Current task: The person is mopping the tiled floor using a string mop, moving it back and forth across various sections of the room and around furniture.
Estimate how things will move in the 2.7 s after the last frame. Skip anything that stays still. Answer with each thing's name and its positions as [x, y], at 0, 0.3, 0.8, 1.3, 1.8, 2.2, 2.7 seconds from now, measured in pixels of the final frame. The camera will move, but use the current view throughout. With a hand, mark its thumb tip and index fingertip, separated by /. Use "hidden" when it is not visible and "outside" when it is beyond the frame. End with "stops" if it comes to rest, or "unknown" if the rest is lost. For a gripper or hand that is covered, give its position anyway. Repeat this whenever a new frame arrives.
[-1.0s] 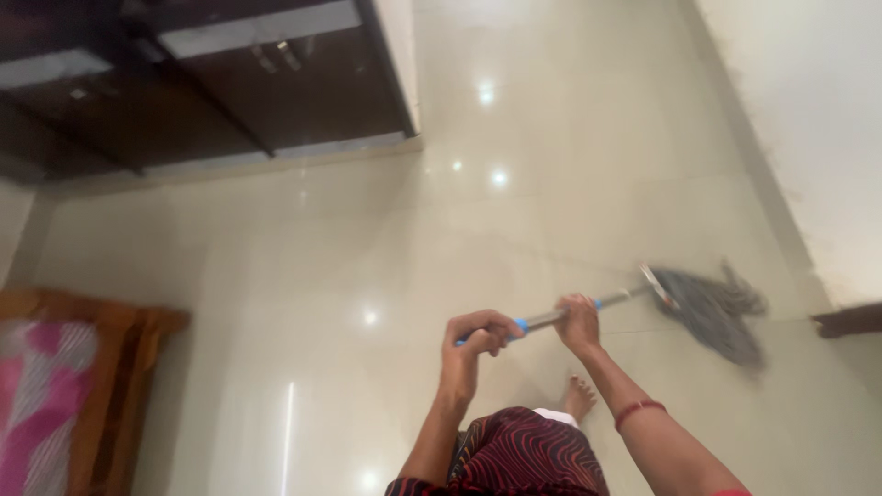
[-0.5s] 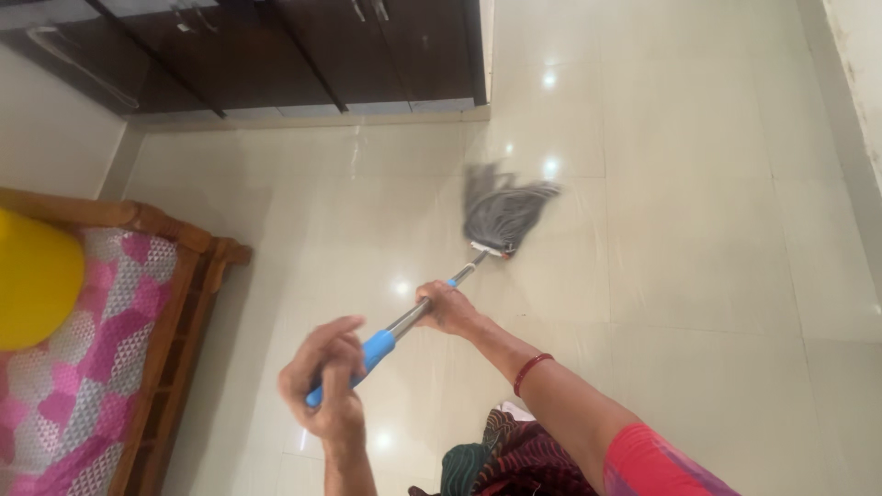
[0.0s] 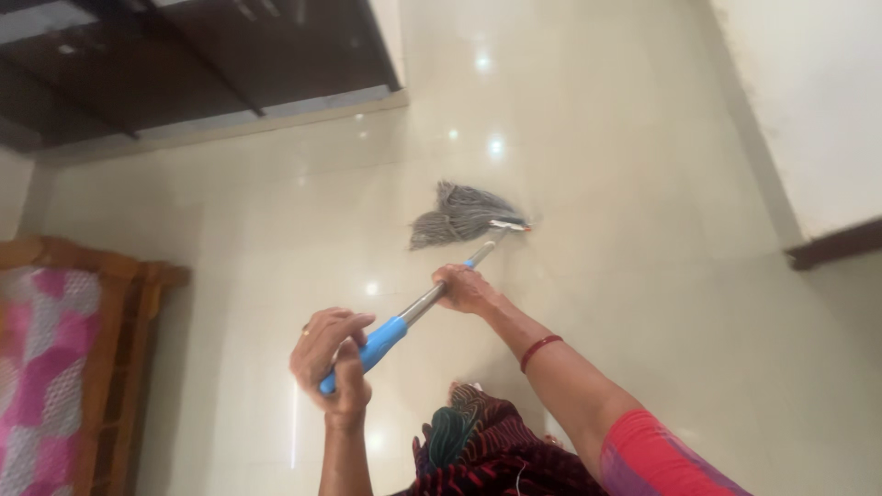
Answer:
grey string mop with steel and blue handle: [471, 262] [622, 270] [796, 365] [670, 321] [366, 357] [273, 461] [441, 376]
left hand: [353, 348]/[370, 319] [503, 298]/[520, 286] [703, 317]/[734, 313] [569, 369]/[595, 365] outside outside outside
right hand: [438, 295]/[445, 293] [560, 290]/[564, 285] [697, 352]/[711, 342] [614, 329]/[613, 323] [372, 379]/[369, 379] [298, 475]/[301, 470] [416, 390]/[424, 388]

